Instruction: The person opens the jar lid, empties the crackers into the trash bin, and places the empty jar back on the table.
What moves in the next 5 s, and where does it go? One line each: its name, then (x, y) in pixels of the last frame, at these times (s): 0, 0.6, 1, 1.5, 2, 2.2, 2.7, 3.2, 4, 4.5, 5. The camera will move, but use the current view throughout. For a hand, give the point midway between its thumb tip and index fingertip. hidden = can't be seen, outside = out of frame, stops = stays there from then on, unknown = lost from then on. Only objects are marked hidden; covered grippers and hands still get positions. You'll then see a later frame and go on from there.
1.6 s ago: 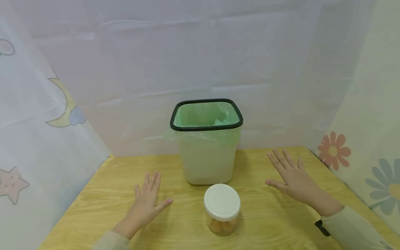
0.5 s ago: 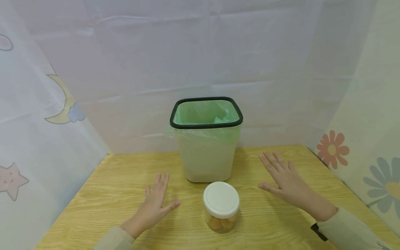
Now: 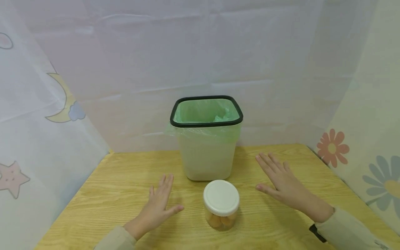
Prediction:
left hand: (181, 192) (186, 194) (190, 197) (194, 201) (199, 202) (200, 201) (202, 201) (206, 205) (212, 206) (215, 205) (220, 203)
right hand: (259, 172) (255, 179) (249, 182) (245, 185) (240, 187) (239, 187) (234, 190) (231, 193) (225, 195) (221, 198) (219, 199)

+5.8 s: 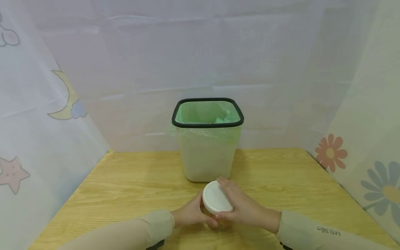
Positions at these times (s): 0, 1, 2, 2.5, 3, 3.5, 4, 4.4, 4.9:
right hand: (220, 198) (231, 199) (231, 199) (231, 197) (230, 196) stops

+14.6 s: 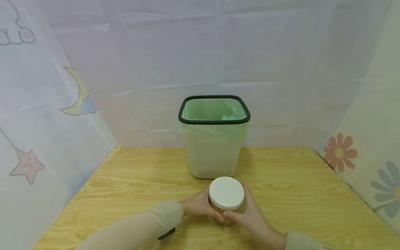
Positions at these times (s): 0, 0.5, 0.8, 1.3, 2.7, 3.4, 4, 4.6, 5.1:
right hand: (239, 198) (237, 196) (237, 197) (236, 196) (238, 193) (238, 191) (244, 190) (244, 194) (239, 197)

